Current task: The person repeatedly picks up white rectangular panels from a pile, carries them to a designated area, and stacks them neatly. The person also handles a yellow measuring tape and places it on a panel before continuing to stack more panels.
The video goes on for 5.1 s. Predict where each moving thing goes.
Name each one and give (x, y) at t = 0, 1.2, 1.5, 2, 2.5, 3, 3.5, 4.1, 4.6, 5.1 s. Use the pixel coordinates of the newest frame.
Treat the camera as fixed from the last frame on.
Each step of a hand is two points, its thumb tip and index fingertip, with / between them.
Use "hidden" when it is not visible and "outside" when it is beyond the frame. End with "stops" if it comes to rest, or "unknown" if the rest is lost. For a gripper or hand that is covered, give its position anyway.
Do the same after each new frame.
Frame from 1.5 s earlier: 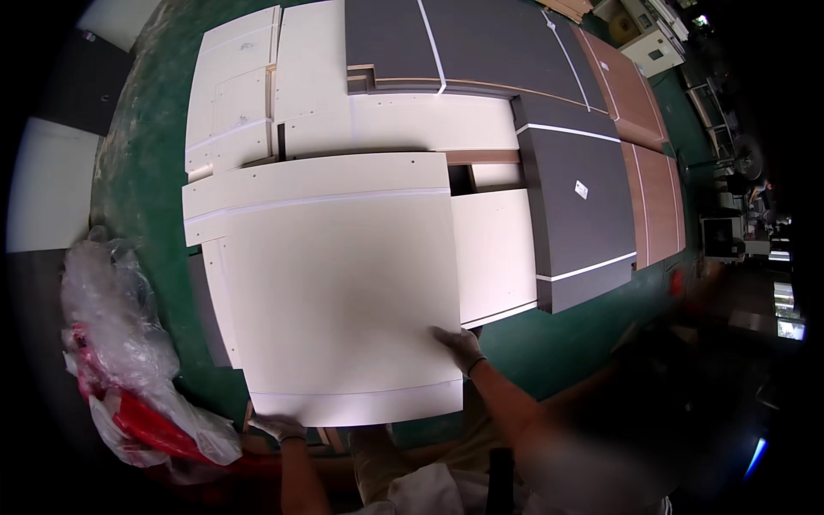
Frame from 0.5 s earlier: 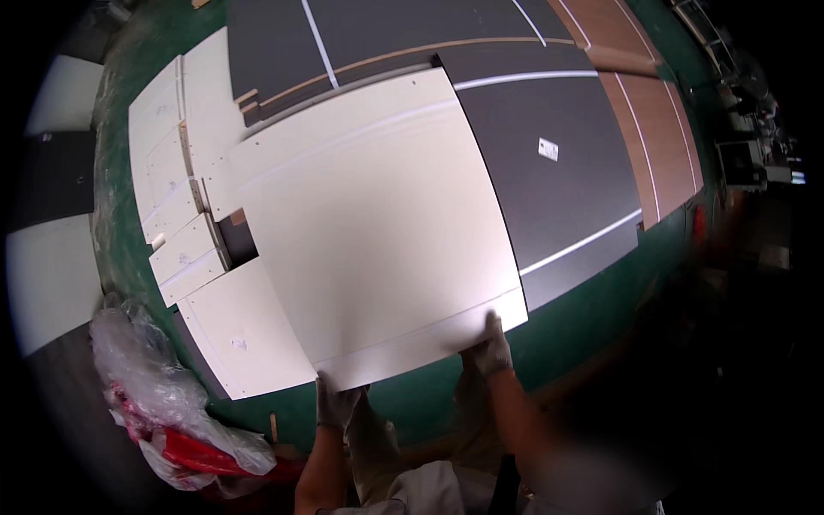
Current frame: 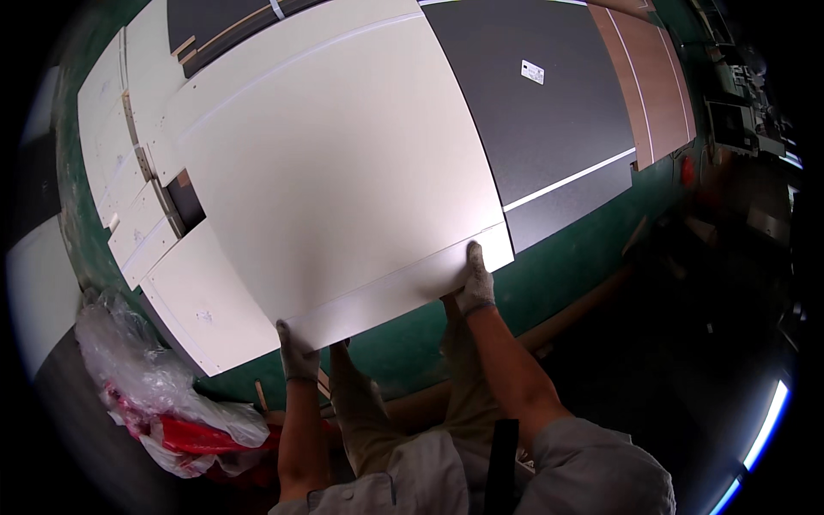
strapped bundle of white panels: (341, 167) (341, 136) (341, 136) (341, 136) (341, 136) (341, 136) (341, 136) (341, 136) hidden hidden
left hand: (278, 323)/(296, 310) (390, 376)/(372, 370) (452, 309)/(428, 304) (721, 124)/(711, 119) (689, 154)/(680, 152) unknown
right hand: (475, 242)/(459, 249) (566, 395)/(561, 401) (637, 348)/(632, 351) (653, 304)/(650, 308) (731, 216)/(731, 218) (727, 178)/(725, 178) (731, 85)/(729, 84) unknown

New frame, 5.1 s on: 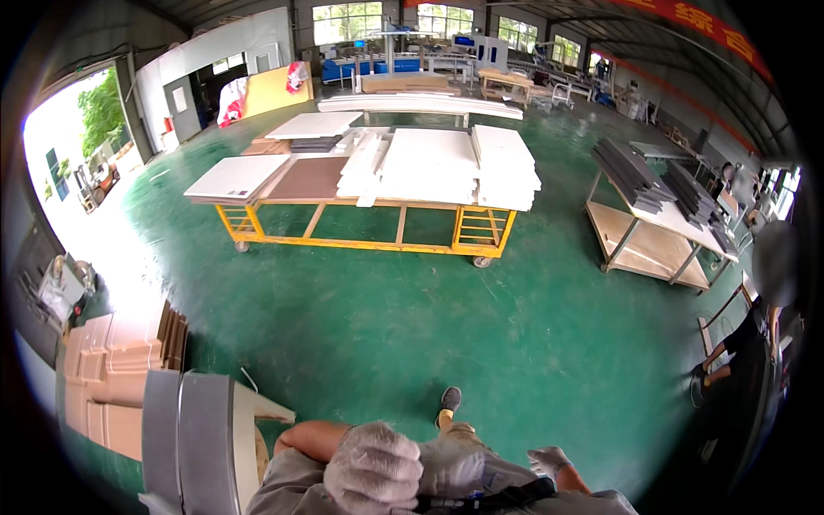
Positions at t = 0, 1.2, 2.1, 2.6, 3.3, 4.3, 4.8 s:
large white panel: (431, 157) (428, 142) (436, 149) (429, 159) (428, 157) (419, 185) (394, 182)
left hand: (404, 508)/(403, 494) (394, 183)/(384, 169) (386, 171)/(377, 181) (375, 190)/(368, 201) (388, 185)/(383, 195) (365, 201)/(372, 217) (346, 224)/(358, 238)
right hand: (532, 451)/(531, 456) (486, 183)/(481, 191) (483, 182)/(482, 194) (483, 194)/(481, 208) (495, 200)/(494, 214) (480, 204)/(482, 218) (470, 193)/(467, 201)

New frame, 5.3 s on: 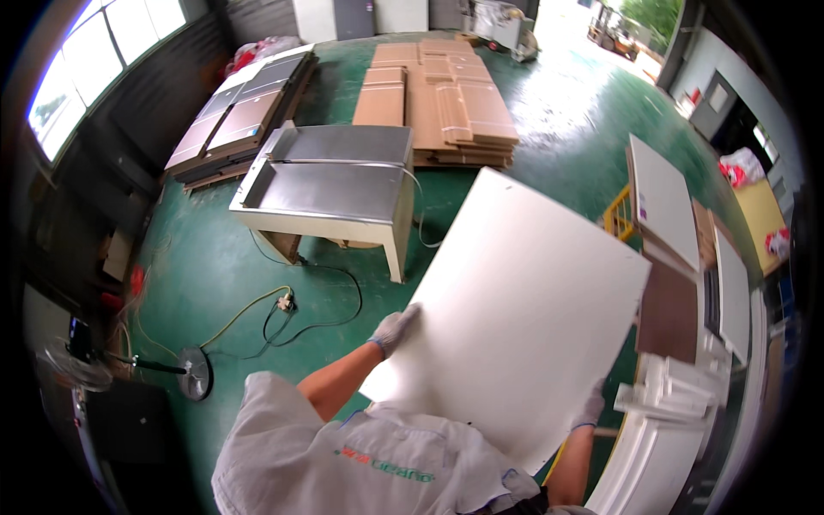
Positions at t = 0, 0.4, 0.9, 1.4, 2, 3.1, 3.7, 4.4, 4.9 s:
large white panel: (515, 315) (401, 244) (355, 190) (326, 176) (338, 183) stops
pair of small white panels: (671, 473) (671, 473) (671, 473) (671, 473) (671, 473) (671, 473) (665, 475) (704, 390) (726, 287)
left hand: (413, 305)/(410, 331) (320, 267)/(323, 295) (287, 244)/(288, 258) (256, 226)/(257, 245) (370, 275)/(371, 276) (620, 428)/(620, 426) (652, 435)/(656, 417) (687, 353)/(679, 358) (713, 270)/(703, 271)
right hand: (603, 379)/(591, 374) (497, 248)/(500, 268) (444, 217)/(444, 233) (387, 241)/(389, 257) (410, 332)/(409, 345) outside (610, 509)/outside (679, 453)/(670, 461) (696, 411)/(692, 417)

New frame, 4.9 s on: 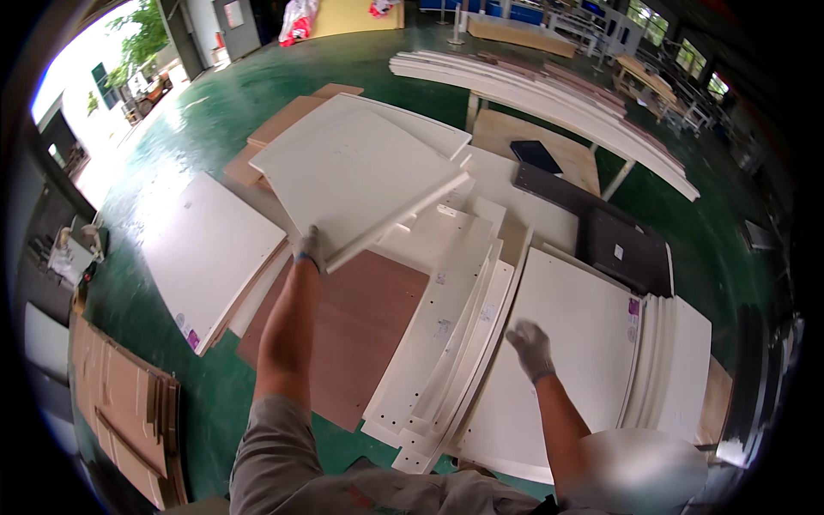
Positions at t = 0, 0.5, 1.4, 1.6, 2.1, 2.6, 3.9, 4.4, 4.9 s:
pair of small white panels: (358, 178) (365, 162) (372, 151) stops
white panel with purple sticker: (560, 360) (564, 381) (564, 418) (523, 478) outside outside outside outside outside
left hand: (310, 222)/(311, 234) (338, 210)/(339, 217) (461, 475)/(437, 452) (426, 492)/(415, 500) outside outside unknown
right hand: (510, 332)/(517, 328) (577, 467)/(597, 465) (566, 507)/(587, 502) outside outside outside outside outside outside

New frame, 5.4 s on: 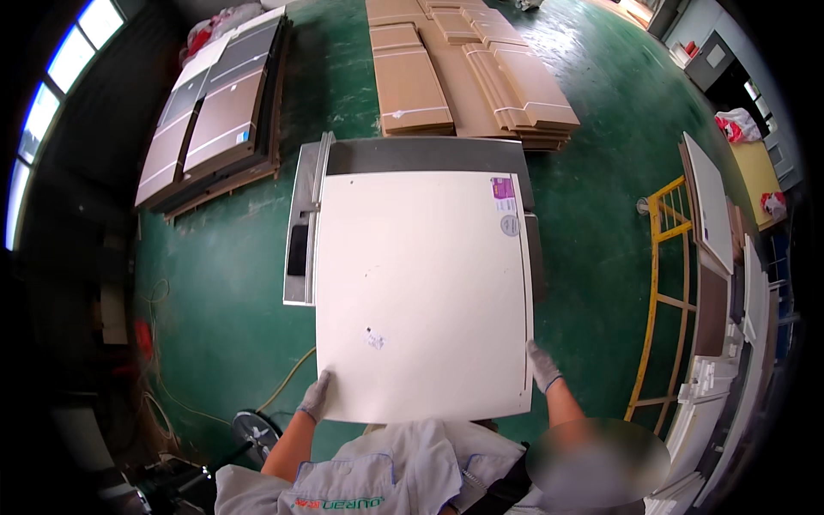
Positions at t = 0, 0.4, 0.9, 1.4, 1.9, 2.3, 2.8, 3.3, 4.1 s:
white plastic strap: hidden (538, 228) (391, 208) (401, 206) (398, 193) (411, 186) (426, 85) stops
left hand: (327, 370)/(338, 376) (320, 374)/(328, 379) (399, 249)/(398, 233) (264, 183)/(263, 183) (285, 194)/(285, 193) (320, 215)/(307, 209) (330, 378)/(342, 385) (322, 382)/(338, 381) (334, 386)/(352, 372)
right hand: (537, 337)/(535, 337) (541, 209)/(542, 217) (429, 216)/(428, 203) (441, 207)/(447, 191) (441, 203)/(446, 189) (443, 207)/(449, 190) (439, 254)/(460, 228) (532, 387)/(523, 389) (517, 384)/(506, 383)

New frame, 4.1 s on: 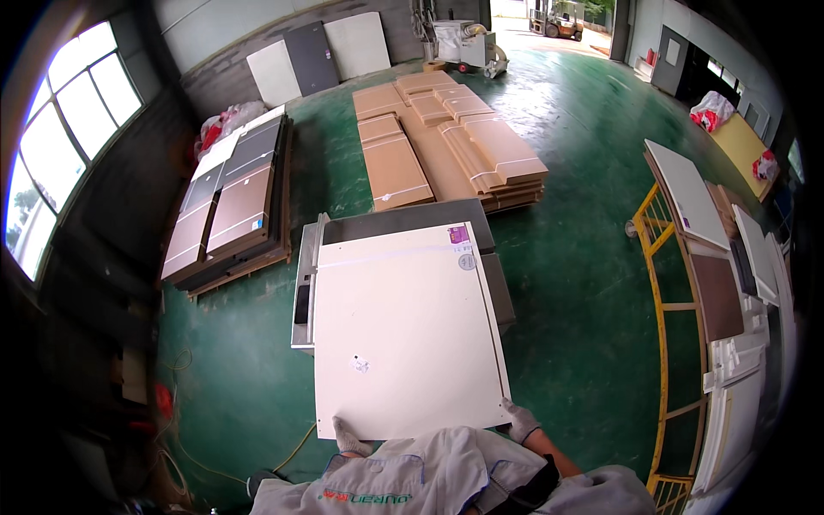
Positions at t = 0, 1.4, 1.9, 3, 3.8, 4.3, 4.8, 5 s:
white panel with purple sticker: (406, 328) (405, 226) stops
white plastic strap: hidden (538, 252) (380, 263) (363, 261) (368, 266) (383, 264) (394, 266) (394, 266)
left hand: (334, 417)/(351, 408) (344, 288)/(354, 300) (363, 269)/(365, 259) (268, 264)/(267, 257) (278, 273)/(274, 266) (325, 280)/(306, 278) (326, 284)/(306, 278) (328, 282)/(316, 278)
right hand: (506, 401)/(498, 404) (507, 237)/(505, 245) (381, 263)/(380, 253) (386, 257)/(389, 240) unknown

